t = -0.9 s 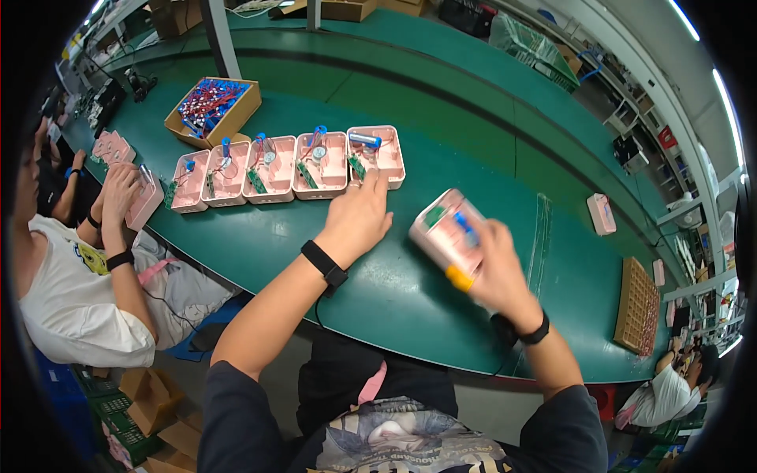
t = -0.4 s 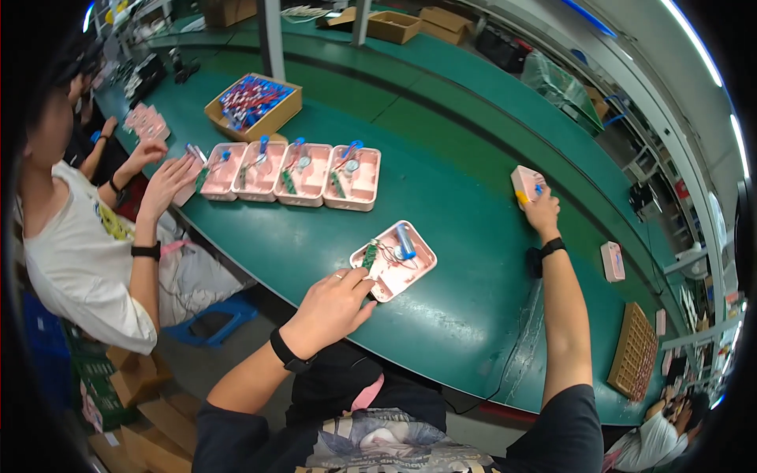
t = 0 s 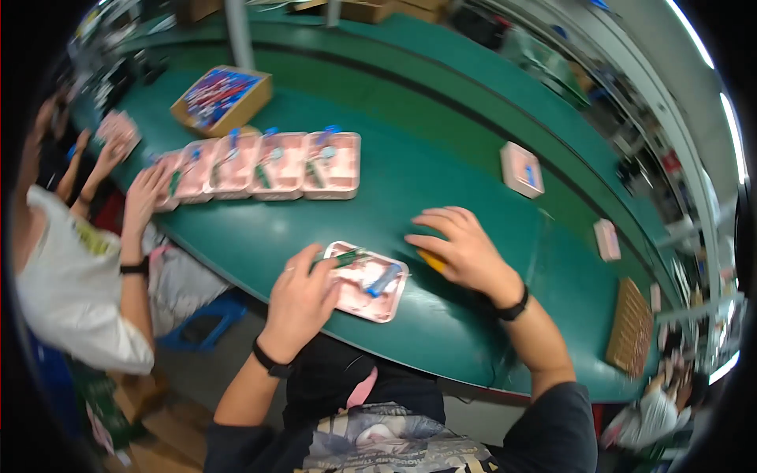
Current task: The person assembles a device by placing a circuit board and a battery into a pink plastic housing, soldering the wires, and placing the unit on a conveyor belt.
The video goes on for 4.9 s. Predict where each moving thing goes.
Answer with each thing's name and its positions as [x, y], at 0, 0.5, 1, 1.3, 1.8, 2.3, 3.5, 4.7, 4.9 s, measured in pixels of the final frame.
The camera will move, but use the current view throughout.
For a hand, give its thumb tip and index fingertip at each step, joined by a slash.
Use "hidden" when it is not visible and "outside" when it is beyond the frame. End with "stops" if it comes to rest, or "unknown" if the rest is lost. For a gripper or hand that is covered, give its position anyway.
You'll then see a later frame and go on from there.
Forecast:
pink plastic housing: [522, 169] [521, 163] [518, 186] stops
pink plastic housing: [364, 281] [342, 283] [340, 280] [347, 293] [337, 292] [338, 297] [356, 306] [364, 314] [368, 318]
blue cylindrical battery: [383, 280] [359, 285] [358, 291] [404, 247] [395, 248] [385, 249] stops
green circuit board: [344, 259] [329, 259] [338, 253] [349, 270] [336, 274] [334, 278] [337, 282] [341, 286] [343, 291]
left hand: [335, 285]/[333, 265] [315, 288]/[318, 258] [326, 269]/[330, 245] [341, 271]/[340, 260] [331, 263]/[329, 267] [321, 289]/[317, 273] [339, 295]/[340, 271] [345, 302]/[344, 272] [351, 305]/[352, 276]
right hand: [436, 245]/[422, 227] [495, 191]/[501, 179] [369, 297]/[361, 277] [401, 252]/[401, 259] [366, 283]/[359, 254] [362, 289]/[350, 273] [368, 293]/[358, 280] [375, 295]/[363, 279] [374, 300]/[364, 285]

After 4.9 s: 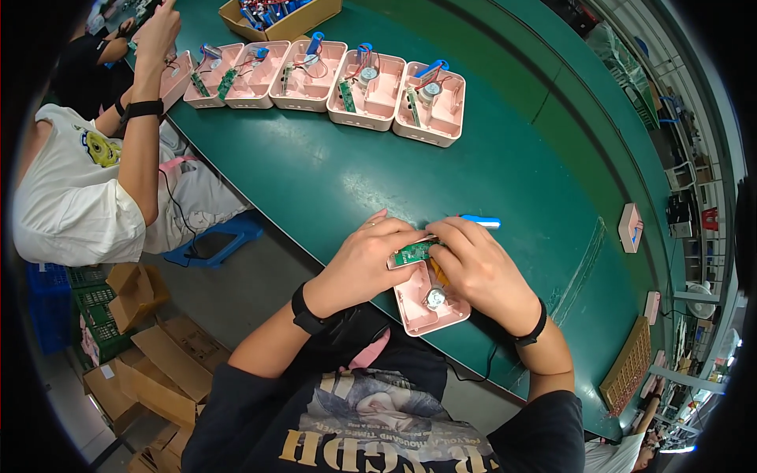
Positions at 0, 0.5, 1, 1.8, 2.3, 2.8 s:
pink plastic housing: [427, 286] [431, 288] [435, 287] [435, 261] [419, 259] [361, 243]
blue cylindrical battery: [480, 221] [480, 221] [480, 221] [480, 221] [480, 221] [386, 210]
green circuit board: [413, 253] [416, 255] [424, 248] [405, 242] [395, 240] [329, 222]
left hand: [411, 267]/[422, 235] [417, 267]/[418, 252] [413, 267]/[413, 259] [407, 255]/[400, 250] [396, 250]/[391, 246] [333, 234]/[326, 230]
right hand: [442, 270]/[437, 251] [443, 270]/[437, 255] [453, 267]/[442, 251] [455, 263]/[445, 239] [438, 268]/[429, 244] [408, 223]/[390, 196]

